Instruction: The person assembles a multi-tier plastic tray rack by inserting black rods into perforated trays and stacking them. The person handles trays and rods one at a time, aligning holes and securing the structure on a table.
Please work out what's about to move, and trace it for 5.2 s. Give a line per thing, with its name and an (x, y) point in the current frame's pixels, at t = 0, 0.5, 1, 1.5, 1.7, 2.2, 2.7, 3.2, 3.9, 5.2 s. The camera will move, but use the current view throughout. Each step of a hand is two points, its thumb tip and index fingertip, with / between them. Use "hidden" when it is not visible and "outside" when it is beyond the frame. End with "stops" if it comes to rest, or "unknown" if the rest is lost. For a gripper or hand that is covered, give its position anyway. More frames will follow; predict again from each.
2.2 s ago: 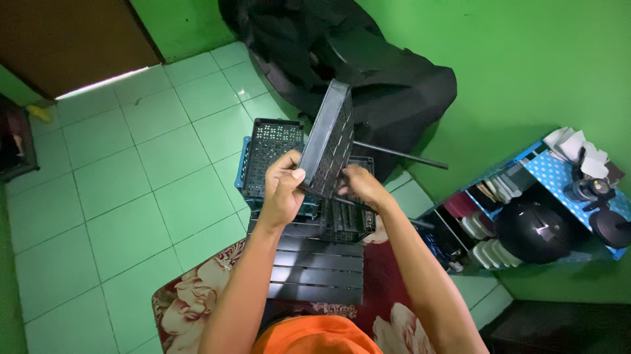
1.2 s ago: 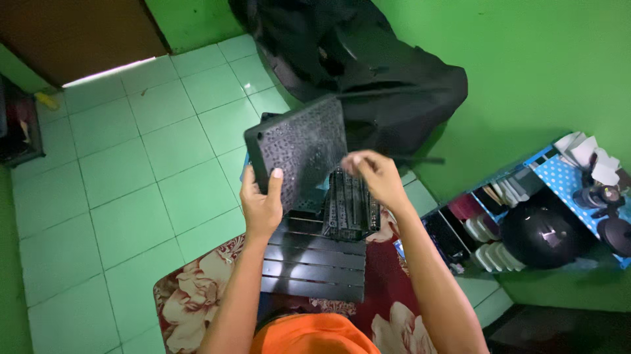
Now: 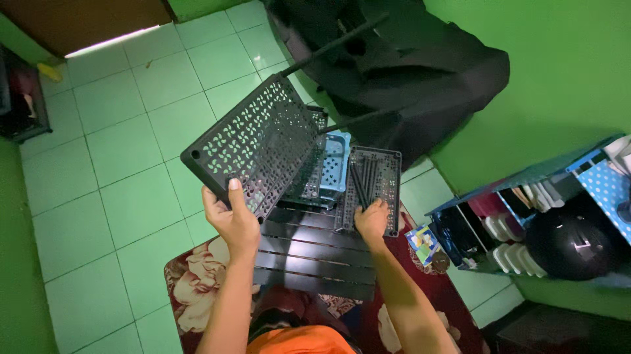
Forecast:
black perforated plastic tray: (254, 146) (234, 154) (199, 150) (192, 153) (194, 156) (227, 142) (264, 137) (327, 155) (316, 160) (298, 204)
bundle of black rods: (364, 184) (366, 184) (345, 143) (300, 146) (294, 150) (281, 162) stops
black rod: (335, 43) (303, 44) (230, 29) (235, 26) (242, 23) (301, 24) (349, 46) (427, 104) (416, 120) (382, 154)
black rod: (360, 117) (348, 111) (306, 80) (304, 87) (306, 91) (340, 100) (341, 117) (383, 151) hidden hidden
left hand: (233, 181)/(230, 177) (214, 190)/(210, 184) (178, 194)/(172, 186) (175, 202)/(169, 195) (178, 203)/(172, 197) (220, 188)/(214, 183) (272, 199)/(252, 192) (300, 225)/(277, 215) (346, 138)/(335, 133) (320, 141)/(322, 144)
right hand: (358, 208)/(378, 202) (360, 205)/(379, 202) (343, 171)/(354, 165) (303, 161)/(315, 163) (302, 161)/(316, 161) (334, 163)/(334, 160) (367, 147)/(372, 141) (431, 115)/(434, 123) (427, 148)/(433, 149) (386, 161)/(390, 156)

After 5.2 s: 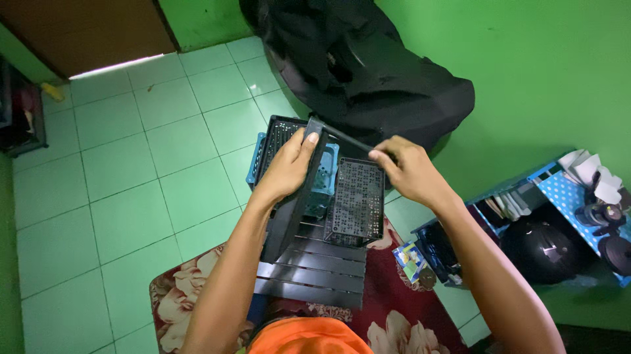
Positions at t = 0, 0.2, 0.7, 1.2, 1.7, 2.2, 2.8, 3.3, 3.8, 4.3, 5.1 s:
black perforated plastic tray: (296, 192) (293, 196) (292, 195) (277, 199) (227, 196) (231, 196) (256, 188) (285, 186) (288, 192) (302, 154) (299, 170)
black rod: (368, 148) (365, 149) (364, 153) (365, 139) (329, 190) (316, 170) hidden hidden hidden hidden hidden
black rod: hidden hidden hidden (341, 145) (277, 116) (283, 126) (341, 154) (362, 168) (364, 159) (388, 129) (377, 152)
left hand: (316, 136)/(318, 142) (314, 138)/(317, 143) (312, 141)/(315, 138) (285, 139)/(292, 145) (192, 141)/(209, 140) (208, 145)/(224, 148) (264, 145)/(278, 142) (299, 147)/(311, 146) (289, 142)/(303, 147) (269, 148)/(299, 146) (311, 141)/(320, 140)
right hand: (371, 154)/(375, 152) (370, 155)/(377, 152) (366, 157)/(372, 149) (368, 154)/(373, 144) (326, 179)/(326, 178) (313, 166)/(322, 165) (371, 141)/(358, 166) (372, 173)/(378, 193) (381, 156)/(381, 175) (415, 141)/(403, 160) (386, 164)/(404, 165)

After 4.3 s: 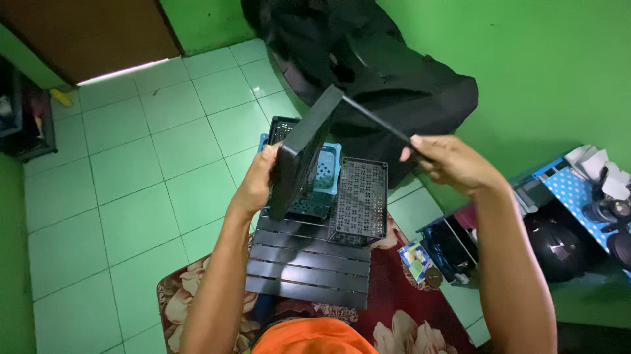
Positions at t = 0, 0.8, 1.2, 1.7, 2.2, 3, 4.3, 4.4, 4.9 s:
black perforated plastic tray: (303, 152) (300, 170) (300, 174) (305, 175) (312, 176) (316, 175) (316, 176) (311, 173) (239, 148)
black rod: (388, 128) (379, 151) (378, 153) (377, 150) (379, 157) (396, 151) (386, 160) (390, 158) (337, 171)
left hand: (269, 147)/(299, 145) (312, 140)/(321, 139) (308, 141)/(317, 137) (306, 140)/(316, 141) (312, 139)/(322, 146) (315, 138)/(328, 138) (320, 140)/(329, 148) (310, 138)/(320, 141) (251, 146)/(245, 138)
right hand: (416, 139)/(404, 159) (388, 163)/(406, 164) (380, 161)/(398, 171) (376, 159)/(398, 163) (376, 164)/(389, 167) (367, 154)/(386, 151) (356, 153)/(365, 143) (365, 153)/(376, 142) (331, 166)/(332, 164)

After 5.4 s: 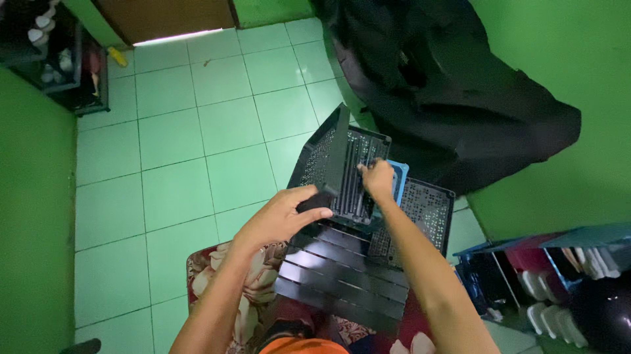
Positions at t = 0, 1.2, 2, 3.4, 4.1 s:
black perforated plastic tray: (320, 162) (352, 163) (345, 170) (342, 163) (342, 163)
left hand: (329, 213)/(316, 206) (313, 190)/(310, 179) (310, 198)/(305, 188) (413, 250)/(412, 230) (409, 254)/(411, 234)
right hand: (361, 165)/(371, 168) (365, 191)/(372, 188) (363, 194)/(375, 188) (465, 249)/(466, 239) (455, 254)/(457, 245)

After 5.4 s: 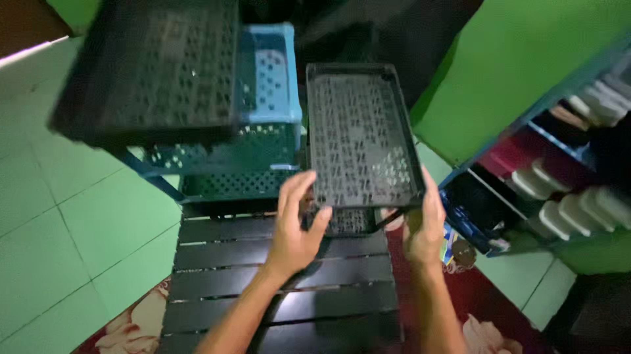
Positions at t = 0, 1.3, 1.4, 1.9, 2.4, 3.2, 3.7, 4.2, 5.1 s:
black perforated plastic tray: (360, 136) (355, 161) (354, 168) (339, 178) (330, 201) (332, 230) outside (199, 307) outside
left hand: (327, 210)/(312, 176) (325, 225)/(310, 194) (310, 227)/(283, 196) (293, 210)/(291, 194) (293, 214)/(298, 203) (239, 231)/(251, 204) (109, 310)/(101, 274) (158, 263)/(148, 255) (165, 228)/(134, 220)
right hand: (432, 196)/(414, 163) (386, 214)/(382, 207) (386, 221)/(386, 210) (350, 216)/(335, 205) (357, 207)/(334, 195) (401, 259)/(375, 226) (338, 274)/(314, 263) (273, 278)/(277, 284) (286, 272)/(292, 271)

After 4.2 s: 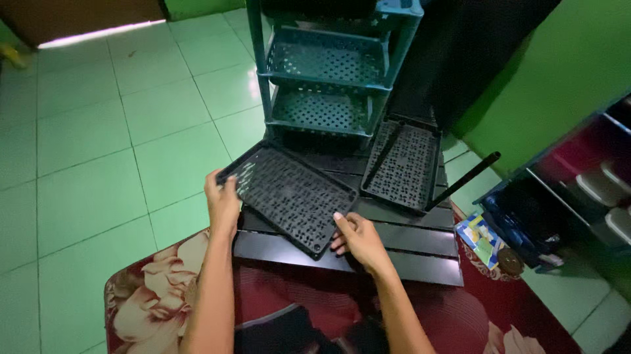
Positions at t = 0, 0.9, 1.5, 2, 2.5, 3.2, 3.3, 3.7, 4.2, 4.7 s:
black perforated plastic tray: hidden hidden outside outside (280, 183) (305, 190) (305, 192) (308, 193) stops
black perforated plastic tray: (288, 195) (303, 194) (303, 194) (303, 194) hidden hidden hidden hidden hidden hidden
left hand: (232, 180)/(224, 172) (260, 136)/(236, 122) outside (249, 0)/outside (190, 137)/(182, 117) (251, 165)/(242, 158) (252, 167)/(241, 160) (251, 165)/(243, 159) (252, 162)/(244, 156) (252, 172)/(245, 166)
right hand: (337, 215)/(336, 227) (359, 204)/(361, 208) outside (401, 20)/(401, 15) (375, 224)/(371, 214) (358, 220)/(365, 204) (359, 219)/(367, 202) (361, 218)/(371, 201) (363, 215)/(378, 199) (368, 211)/(378, 199)

